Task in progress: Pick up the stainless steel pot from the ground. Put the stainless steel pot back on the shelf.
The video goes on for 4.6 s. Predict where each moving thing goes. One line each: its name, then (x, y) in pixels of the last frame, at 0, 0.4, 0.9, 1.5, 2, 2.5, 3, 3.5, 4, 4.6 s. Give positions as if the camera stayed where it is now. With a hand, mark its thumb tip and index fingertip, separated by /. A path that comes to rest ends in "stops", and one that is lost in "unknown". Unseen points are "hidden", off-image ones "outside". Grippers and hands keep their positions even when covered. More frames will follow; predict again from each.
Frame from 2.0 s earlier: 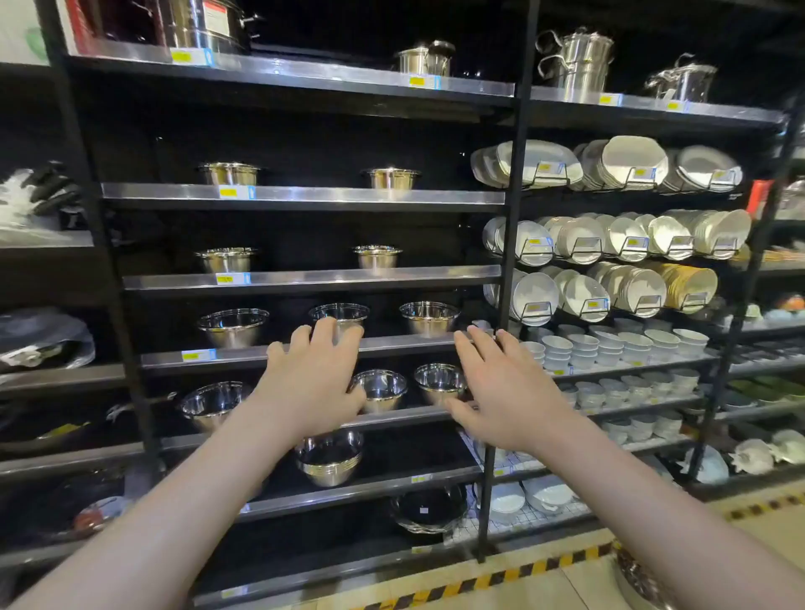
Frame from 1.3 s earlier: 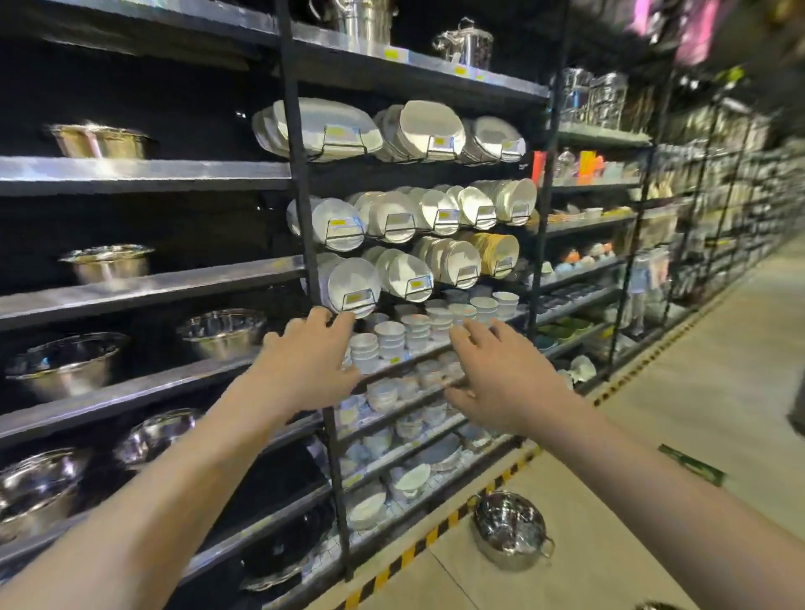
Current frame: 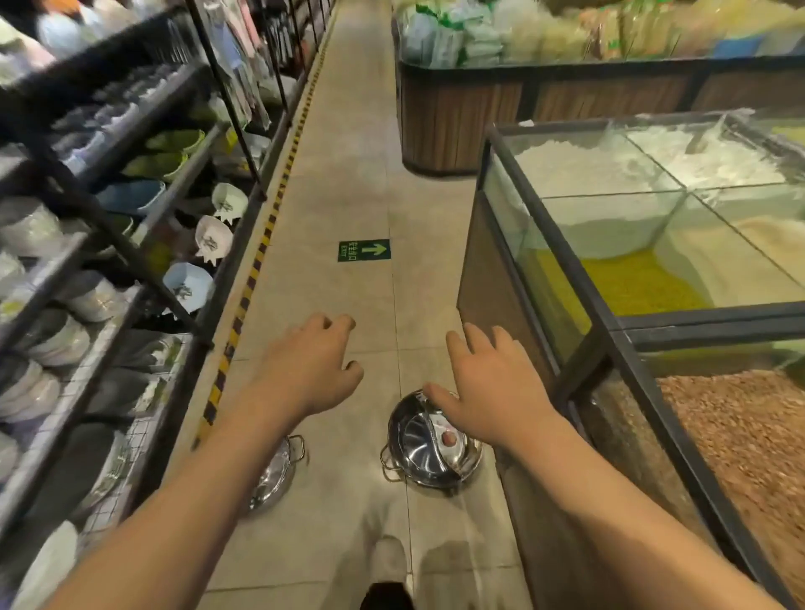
divided steel pot with label: (434, 441) (434, 441) (434, 441) (416, 459) (416, 451) (403, 414) hidden hidden hidden hidden
left hand: (361, 355)/(351, 312) (386, 423)/(381, 402) (406, 467)/(402, 462) (384, 473)/(379, 453) (383, 469)/(369, 456) (349, 427)/(325, 412) (139, 453)/(100, 428) outside unknown
right hand: (423, 380)/(454, 344) (435, 438)/(448, 417) (457, 484)/(468, 470) (458, 465)/(467, 443) (448, 460)/(474, 440) (456, 438)/(497, 410) (432, 427)/(474, 393) outside/(58, 448) outside unknown

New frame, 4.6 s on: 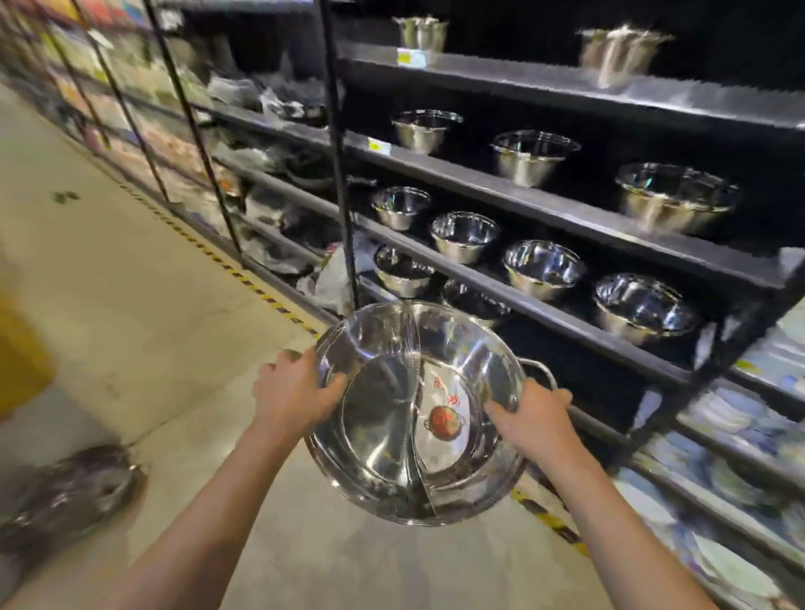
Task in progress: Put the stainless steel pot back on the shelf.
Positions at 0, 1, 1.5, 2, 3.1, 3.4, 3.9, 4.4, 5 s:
divided steel pot with label: (415, 411) (265, 227) (288, 221) (324, 279) (377, 342) (382, 342) (378, 332) (388, 325) (366, 277)
left hand: (341, 373)/(314, 370) (219, 238)/(206, 241) (284, 228)/(283, 230) (317, 284)/(319, 284) (374, 332)/(374, 324) (364, 359)/(366, 350) (376, 348)/(375, 341) (382, 343)/(381, 333) (368, 305)/(371, 298)
right hand: (487, 398)/(503, 400) (315, 240)/(330, 243) (342, 255)/(355, 262) (361, 321)/(379, 325) (410, 361)/(416, 365) (412, 356)/(419, 363) (392, 358)/(417, 356) (398, 354)/(419, 350) (384, 319)/(397, 321)

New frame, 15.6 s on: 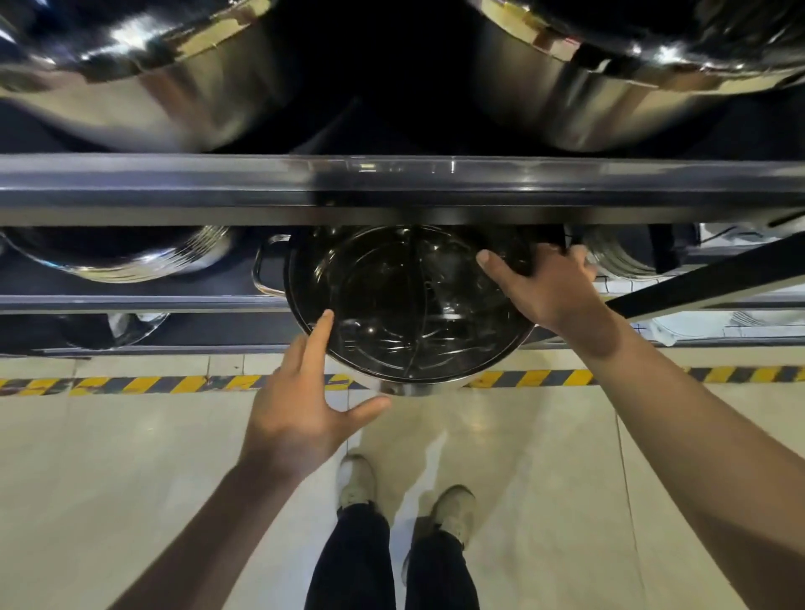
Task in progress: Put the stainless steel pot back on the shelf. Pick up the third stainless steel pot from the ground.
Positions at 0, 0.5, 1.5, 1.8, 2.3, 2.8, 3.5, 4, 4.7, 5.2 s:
divided steel pot with glass lid: (411, 302) (415, 278) (417, 241) stops
left hand: (387, 398)/(328, 310) (396, 345)/(337, 284) (372, 329)/(344, 282) (348, 472)/(285, 400) unknown
right hand: (482, 251)/(506, 259) (445, 343)/(503, 287) (489, 350)/(505, 288) (548, 447)/(546, 357) unknown

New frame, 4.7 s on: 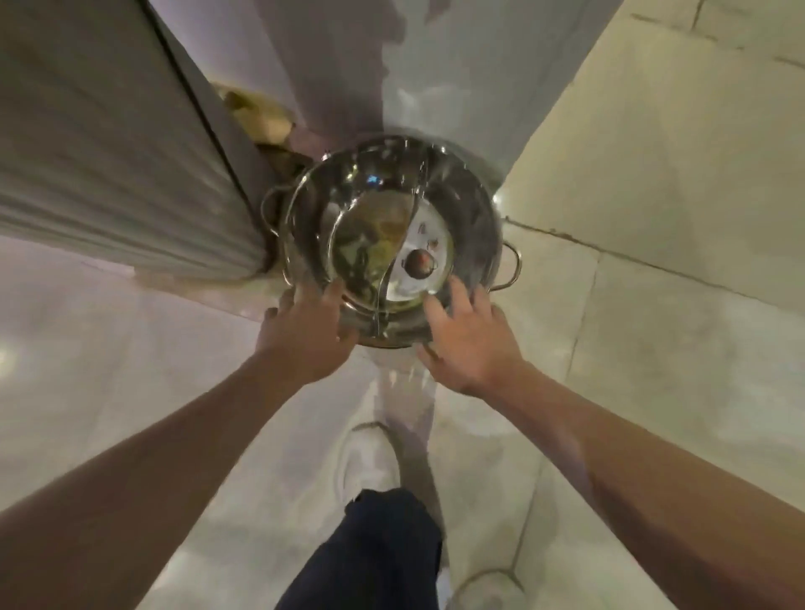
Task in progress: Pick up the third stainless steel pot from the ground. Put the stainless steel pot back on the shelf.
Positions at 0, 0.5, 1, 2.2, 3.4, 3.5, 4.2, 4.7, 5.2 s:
divided steel pot with label: (392, 240) (392, 240) (426, 325) hidden hidden hidden outside outside outside
left hand: (351, 325)/(336, 279) (402, 400)/(391, 388) (358, 339)/(313, 301) unknown
right hand: (415, 340)/(428, 291) (475, 385)/(490, 365) (505, 316)/(538, 269) unknown

